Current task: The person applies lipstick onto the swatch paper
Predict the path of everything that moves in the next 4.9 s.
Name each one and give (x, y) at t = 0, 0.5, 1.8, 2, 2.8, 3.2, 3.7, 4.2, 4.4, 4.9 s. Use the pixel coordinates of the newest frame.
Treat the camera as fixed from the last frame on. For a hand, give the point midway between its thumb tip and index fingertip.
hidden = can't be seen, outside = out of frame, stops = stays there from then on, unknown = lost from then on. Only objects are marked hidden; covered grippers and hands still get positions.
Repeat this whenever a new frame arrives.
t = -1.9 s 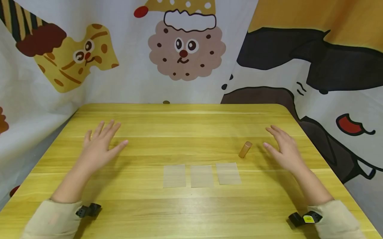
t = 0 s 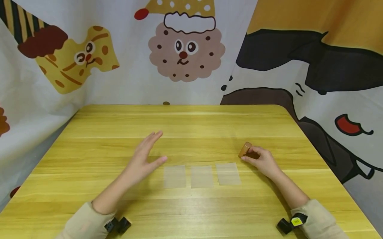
red lipstick in copper tube: (242, 155) (241, 153) (227, 153) (225, 154) (213, 161) (211, 163) (210, 165) (209, 165) (209, 164) (209, 161)
copper lipstick cap: (246, 147) (245, 146) (227, 144) (223, 144) (209, 152) (206, 155) (204, 158) (201, 157) (200, 156) (171, 131)
left hand: (165, 145) (173, 147) (192, 146) (195, 145) (203, 148) (206, 153) (206, 157) (204, 158) (203, 158) (169, 130)
right hand: (245, 158) (245, 156) (229, 153) (226, 154) (213, 161) (210, 165) stops

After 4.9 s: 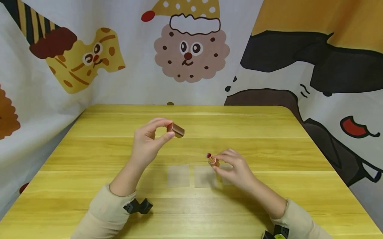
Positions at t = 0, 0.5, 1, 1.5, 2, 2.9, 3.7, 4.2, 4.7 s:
copper lipstick cap: (176, 130) (171, 127) (165, 126) (164, 129) (166, 136) (165, 143) (164, 146) stops
left hand: (174, 129) (169, 126) (164, 124) (164, 128) (167, 135) (166, 141) (167, 146) (167, 144) (167, 137)

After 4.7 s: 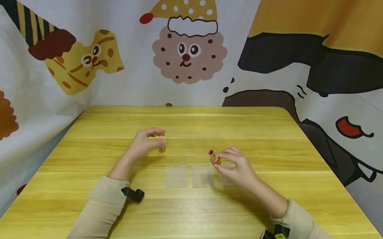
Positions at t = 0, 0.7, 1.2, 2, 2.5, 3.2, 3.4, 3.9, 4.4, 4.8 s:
red lipstick in copper tube: (215, 158) (215, 158) (214, 159) (210, 163) (208, 165) stops
left hand: (166, 137) (180, 139) (193, 149) (206, 161) (208, 164) stops
right hand: (215, 163) (215, 164) (214, 164) (210, 167) (208, 170) (208, 170) (207, 170) (207, 170) (206, 168) (208, 166)

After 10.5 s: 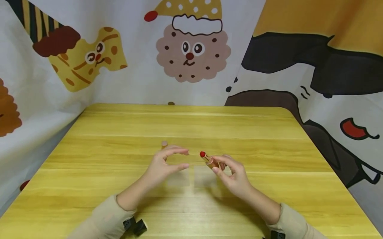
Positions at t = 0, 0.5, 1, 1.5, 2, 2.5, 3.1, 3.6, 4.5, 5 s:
red lipstick in copper tube: (208, 160) (205, 159) (201, 159) (197, 161) (194, 166) (192, 168) (190, 168) (189, 170) (190, 172) (192, 175)
left hand: (190, 159) (178, 163) (173, 171) (174, 175) unknown
right hand: (212, 165) (210, 164) (207, 163) (202, 165) (198, 169) (196, 170) (192, 169) (190, 170) (190, 174) (192, 177)

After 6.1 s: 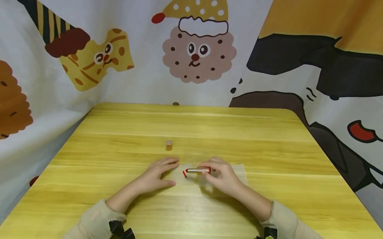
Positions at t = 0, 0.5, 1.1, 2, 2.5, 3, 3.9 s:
red lipstick in copper tube: (199, 170) (207, 167) (220, 164) (230, 167) (225, 168) (220, 169) (219, 171)
left hand: (178, 173) (183, 172) (196, 172) (207, 176) (206, 176) unknown
right hand: (201, 171) (211, 169) (224, 167) (234, 168) (229, 170) (224, 170) (221, 173)

